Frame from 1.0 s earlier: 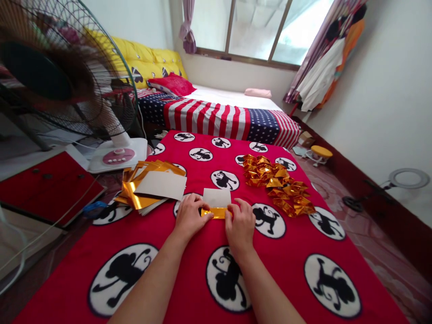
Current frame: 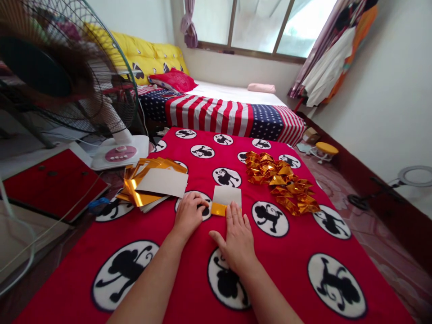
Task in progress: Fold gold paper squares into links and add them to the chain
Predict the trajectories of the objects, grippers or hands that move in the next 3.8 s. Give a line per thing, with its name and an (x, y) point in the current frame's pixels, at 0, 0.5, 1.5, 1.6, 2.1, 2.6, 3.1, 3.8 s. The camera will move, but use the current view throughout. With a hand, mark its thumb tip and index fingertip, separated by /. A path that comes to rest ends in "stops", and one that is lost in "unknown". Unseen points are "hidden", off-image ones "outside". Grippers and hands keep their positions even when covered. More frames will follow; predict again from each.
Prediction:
gold foil paper square with grey back: (226, 201) (228, 200) (229, 200) (229, 199) (228, 200) (226, 215) (224, 212) (224, 217)
left hand: (203, 205)/(208, 207) (218, 210)/(226, 210) (221, 215)/(229, 213) (220, 215)/(228, 213) (217, 208)/(223, 208) (221, 207)/(220, 210) (216, 203)/(215, 207) (216, 201)/(214, 193)
right hand: (211, 230)/(226, 207) (214, 226)/(228, 205) (226, 226)/(230, 204) (230, 224)/(230, 205) (238, 212)/(232, 210) (237, 213)/(236, 216) (239, 213)/(237, 218) (246, 207)/(248, 201)

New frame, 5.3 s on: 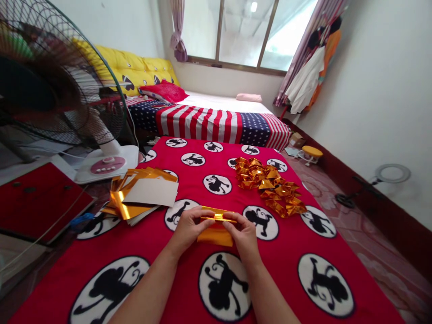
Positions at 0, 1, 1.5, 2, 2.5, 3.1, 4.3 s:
right hand: (224, 221)/(223, 216) (230, 217)/(234, 218) (232, 217)/(236, 218) (232, 216)/(238, 212) (233, 216)/(238, 212) (233, 216)/(237, 213) (233, 216)/(237, 209)

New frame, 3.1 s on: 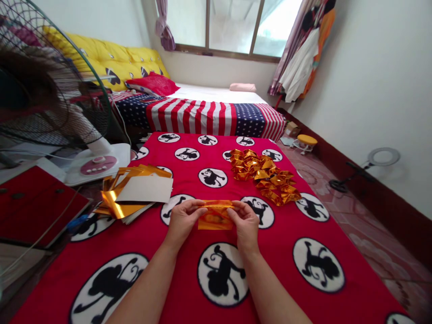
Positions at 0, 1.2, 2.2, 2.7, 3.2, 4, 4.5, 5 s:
gold foil paper square with grey back: (215, 215) (216, 218) (218, 210) (217, 213) (213, 221) (210, 222) (211, 227) (209, 227)
left hand: (209, 209)/(205, 204) (207, 208)/(206, 210) (208, 210)/(206, 212) (205, 208)/(204, 209) (204, 206)/(202, 209) (208, 209)/(207, 207) (210, 212)/(210, 212) (208, 211)/(209, 212)
right hand: (229, 208)/(233, 204) (229, 208)/(233, 200) (230, 210)/(234, 207) (229, 208)/(231, 209) (227, 207)/(229, 210) (226, 210)/(228, 212) (217, 214)/(218, 212) (218, 214)/(217, 218)

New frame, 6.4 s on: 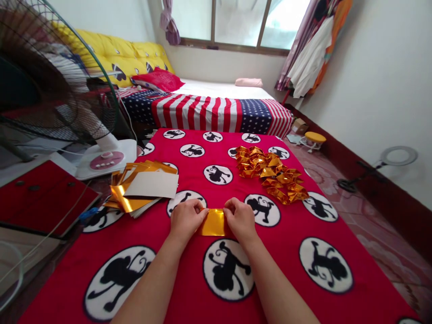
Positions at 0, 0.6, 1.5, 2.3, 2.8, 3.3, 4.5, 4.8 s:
left hand: (206, 209)/(201, 212) (207, 208)/(206, 211) (207, 209)/(205, 210) (243, 233)/(239, 203) (229, 233)/(224, 204) (207, 226)/(208, 204) (223, 232)/(224, 209) (213, 230)/(215, 211)
right hand: (227, 208)/(225, 208) (227, 208)/(226, 210) (204, 237)/(217, 207) (212, 239)/(212, 212) (214, 237)/(218, 208) (214, 233)/(219, 208) (214, 237)/(215, 211) (228, 224)/(225, 208)

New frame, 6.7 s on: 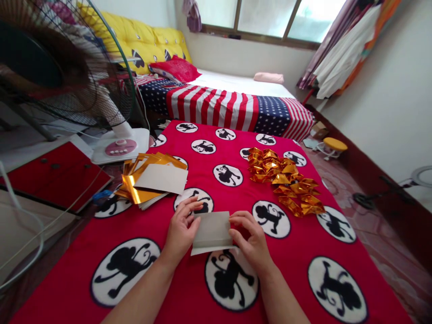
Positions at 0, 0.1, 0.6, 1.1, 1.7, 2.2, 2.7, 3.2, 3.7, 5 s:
gold foil paper square with grey back: (213, 232) (214, 237) (230, 220) (222, 220) (218, 234) (221, 225) (221, 224) (221, 216) stops
left hand: (200, 216)/(203, 205) (203, 218)/(206, 206) (206, 218)/(199, 194) (217, 223)/(211, 203) (214, 223)/(212, 204) (203, 218)/(209, 214) (204, 223)/(221, 220) (201, 230)/(221, 220) (213, 219)/(217, 225) (213, 215)/(210, 220)
right hand: (232, 230)/(229, 222) (232, 225)/(232, 208) (240, 216)/(241, 217) (236, 221)/(237, 219) (231, 220)/(234, 214) (234, 218)/(239, 213) (244, 227)/(236, 217) (237, 230)/(232, 232) (236, 223)/(234, 228) (238, 218)/(239, 224)

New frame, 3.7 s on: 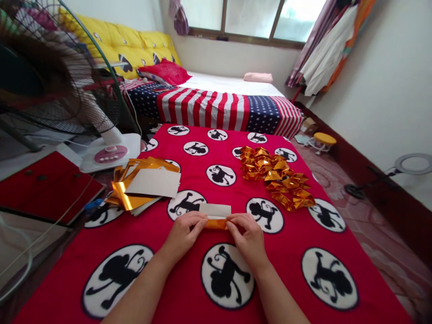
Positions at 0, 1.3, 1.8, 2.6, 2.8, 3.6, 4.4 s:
left hand: (206, 220)/(211, 225) (207, 216)/(204, 221) (201, 214)/(202, 217) (201, 215)/(201, 217) (200, 215)/(201, 217) (202, 219)/(200, 222) (200, 221)/(198, 228)

